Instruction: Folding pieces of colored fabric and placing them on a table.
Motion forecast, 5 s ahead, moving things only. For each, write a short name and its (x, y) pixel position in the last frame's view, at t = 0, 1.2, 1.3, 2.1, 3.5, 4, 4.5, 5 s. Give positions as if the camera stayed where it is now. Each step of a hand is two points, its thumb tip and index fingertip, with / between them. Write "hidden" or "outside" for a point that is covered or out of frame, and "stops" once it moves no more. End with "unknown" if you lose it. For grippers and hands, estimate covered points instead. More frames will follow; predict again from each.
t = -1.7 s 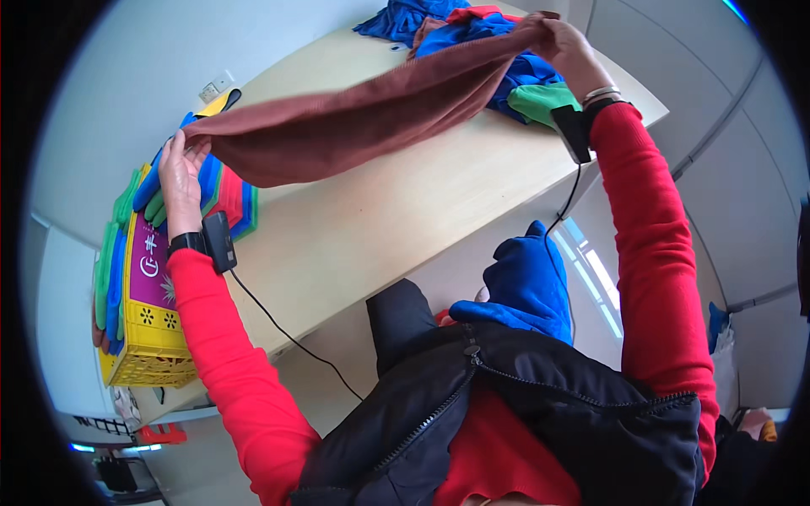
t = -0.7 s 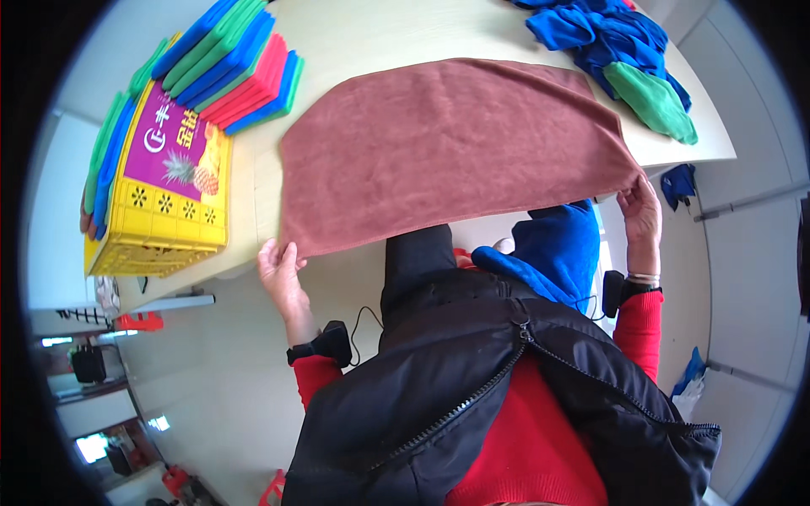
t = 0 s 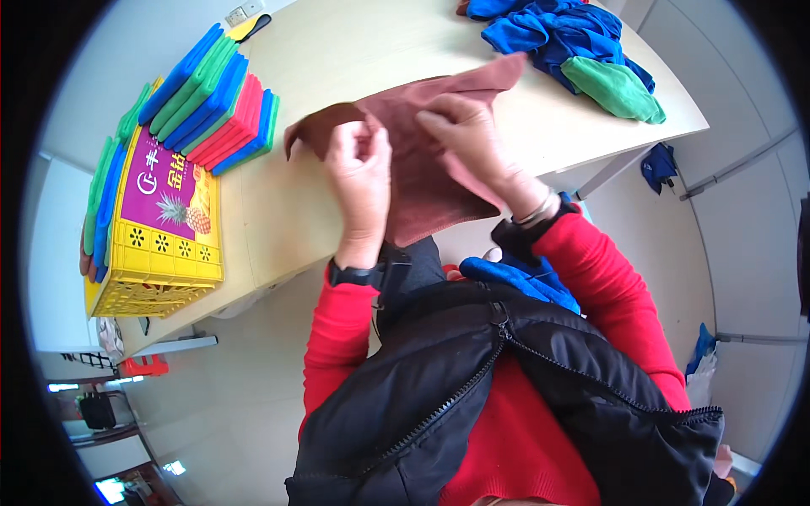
reddish-brown towel: (415, 158) (422, 153) (421, 153) (437, 81) (303, 143) (416, 140) (420, 138) (410, 137)
left hand: (379, 129)/(373, 132) (406, 156)/(411, 143) (405, 156)/(409, 143) (313, 217)/(305, 211) (154, 70)/(159, 64) (361, 57)/(364, 50) (353, 231)/(346, 214) (368, 214)/(347, 195)
right hand: (421, 113)/(420, 108) (425, 148)/(406, 138) (423, 149)/(405, 140) outside (473, 118)/(455, 115) (513, 163)/(510, 164) (529, 163)/(524, 149) (526, 129)/(510, 119)

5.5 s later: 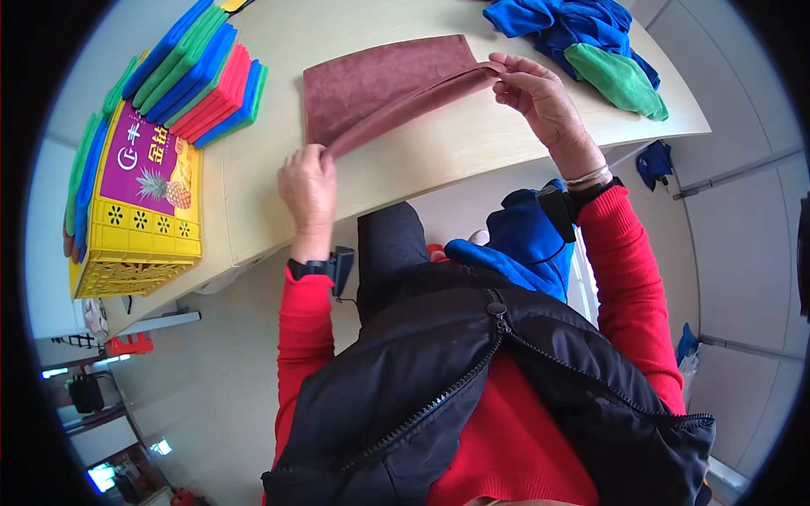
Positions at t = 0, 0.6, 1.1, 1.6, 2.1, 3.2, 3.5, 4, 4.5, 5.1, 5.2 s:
reddish-brown towel: (392, 91) (401, 114) (404, 118) (402, 117) (400, 118) (399, 68) (362, 89) (330, 86) (391, 67) (395, 24) outside
left hand: (329, 156)/(324, 152) (302, 129)/(300, 124) (319, 192)/(320, 185) (318, 195)/(317, 188) (323, 199)/(319, 192) (225, 93)/(230, 88) (156, 50)/(166, 38) (119, 80)/(130, 64) (142, 86)/(150, 83) (214, 5)/(219, 7) (209, 1)/(212, 2)
right hand: (505, 70)/(491, 59) (521, 129)/(511, 129) (522, 137)/(515, 140) (520, 138)/(513, 139) (521, 140)/(513, 139) (541, 31)/(531, 29) (541, 12)/(531, 9) (538, 37)/(532, 33) (603, 0)/outside outside outside

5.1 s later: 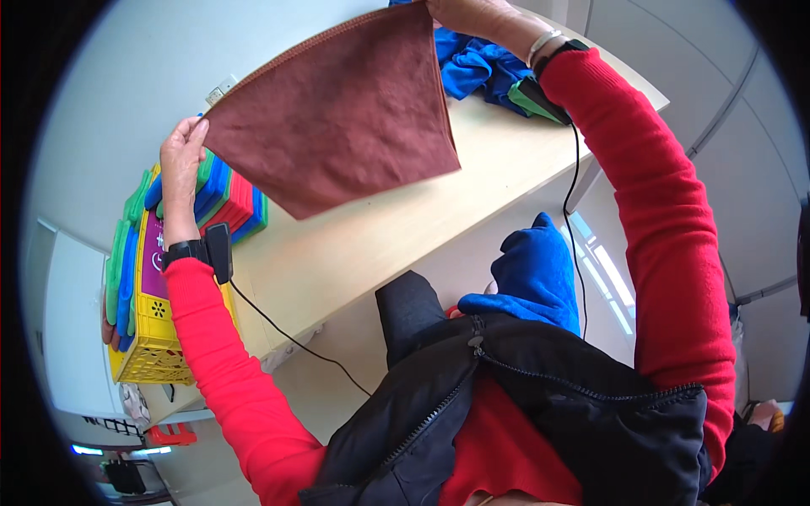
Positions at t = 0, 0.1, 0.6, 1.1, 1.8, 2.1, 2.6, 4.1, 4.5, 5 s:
reddish-brown towel: (342, 114) (329, 87) (366, 188) (375, 203) (366, 181) (322, 103) (349, 136) (378, 214) (380, 216) (372, 207)
left hand: (205, 122)/(209, 123) (200, 119)/(203, 119) (310, 280)/(309, 272) (319, 305)/(320, 293) (278, 238)/(277, 232) (198, 153)/(199, 148) (206, 125)/(208, 124) (321, 189)/(310, 176) (320, 193)/(302, 178) unknown
right hand: outside/(431, 3) outside (467, 172)/(457, 169) (493, 202)/(475, 195) (457, 130)/(450, 131) (429, 13)/(424, 18) (420, 5)/(419, 6) (376, 155)/(373, 143) (375, 143)/(379, 122) (376, 187)/(376, 161)

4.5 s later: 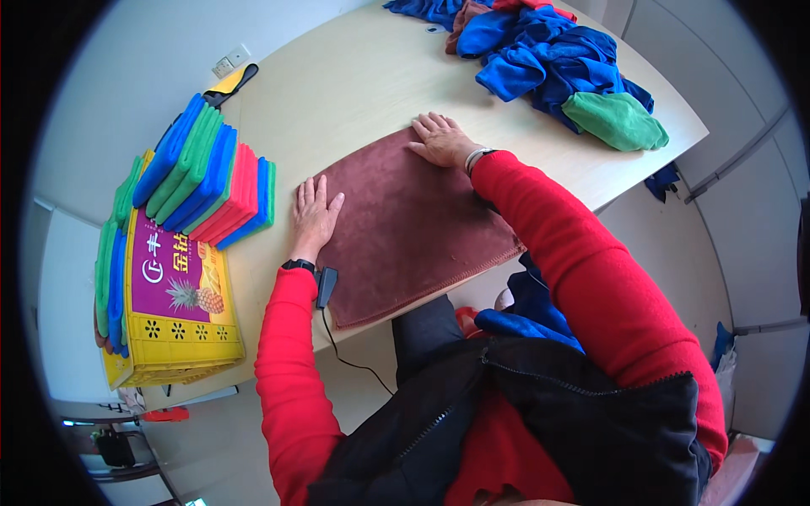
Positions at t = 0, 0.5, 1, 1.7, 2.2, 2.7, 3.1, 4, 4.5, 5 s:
right hand: (409, 146)/(413, 120) (410, 203)/(409, 169) (457, 204)/(459, 168) (460, 219)/(464, 182) (440, 254)/(440, 215) (444, 261)/(444, 222) (447, 260)/(446, 221) (450, 258)/(447, 221) (429, 278)/(426, 250) (435, 263)/(434, 229)

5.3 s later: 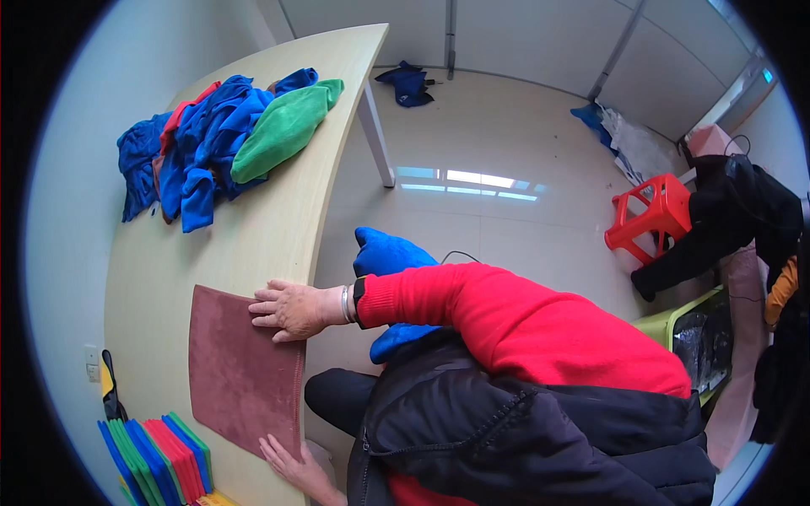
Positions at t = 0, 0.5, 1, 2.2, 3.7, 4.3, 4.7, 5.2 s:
reddish-brown towel: (244, 369) (246, 372) (238, 376) (240, 378) (259, 376) stops
left hand: (298, 444)/(268, 435) (292, 460)/(277, 449) (264, 463)/(256, 456) (231, 436)/(239, 439) (256, 449)/(257, 454) (250, 437)/(236, 441) (257, 400)/(236, 397) (252, 429)/(234, 431)
right hand: (278, 343)/(259, 322) (308, 366)/(270, 347) (299, 358)/(267, 351) (230, 307)/(237, 298) (265, 305)/(261, 300) (246, 358)/(239, 352) (259, 391)/(239, 376) (250, 347)/(232, 324)

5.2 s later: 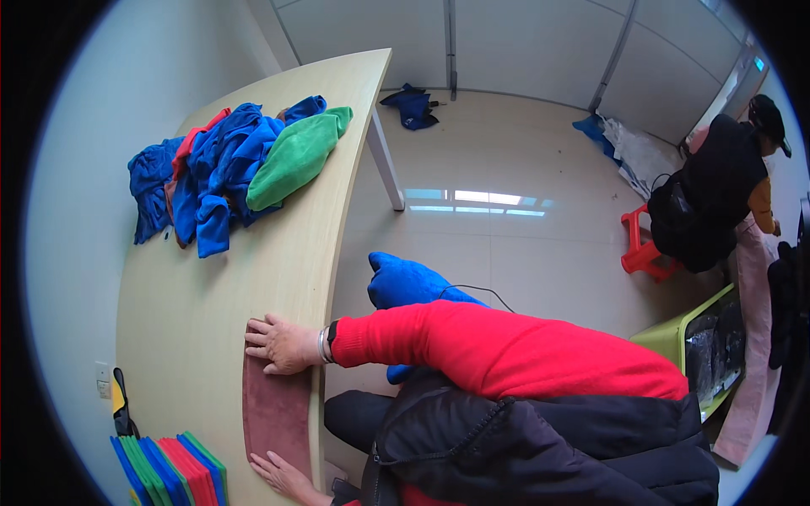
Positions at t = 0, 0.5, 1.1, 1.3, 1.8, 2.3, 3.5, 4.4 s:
left hand: (269, 452)/(251, 454) (268, 464)/(251, 470) (276, 429)/(254, 426) (275, 434)/(252, 434) (274, 451)/(254, 456) (282, 434)/(258, 430) (258, 446)/(256, 448) (263, 463)/(243, 466)
right hand: (268, 374)/(250, 352) (265, 361)/(250, 339) (273, 398)/(252, 384) (270, 363)/(249, 346) (270, 349)/(251, 329) (280, 395)/(256, 379) stops

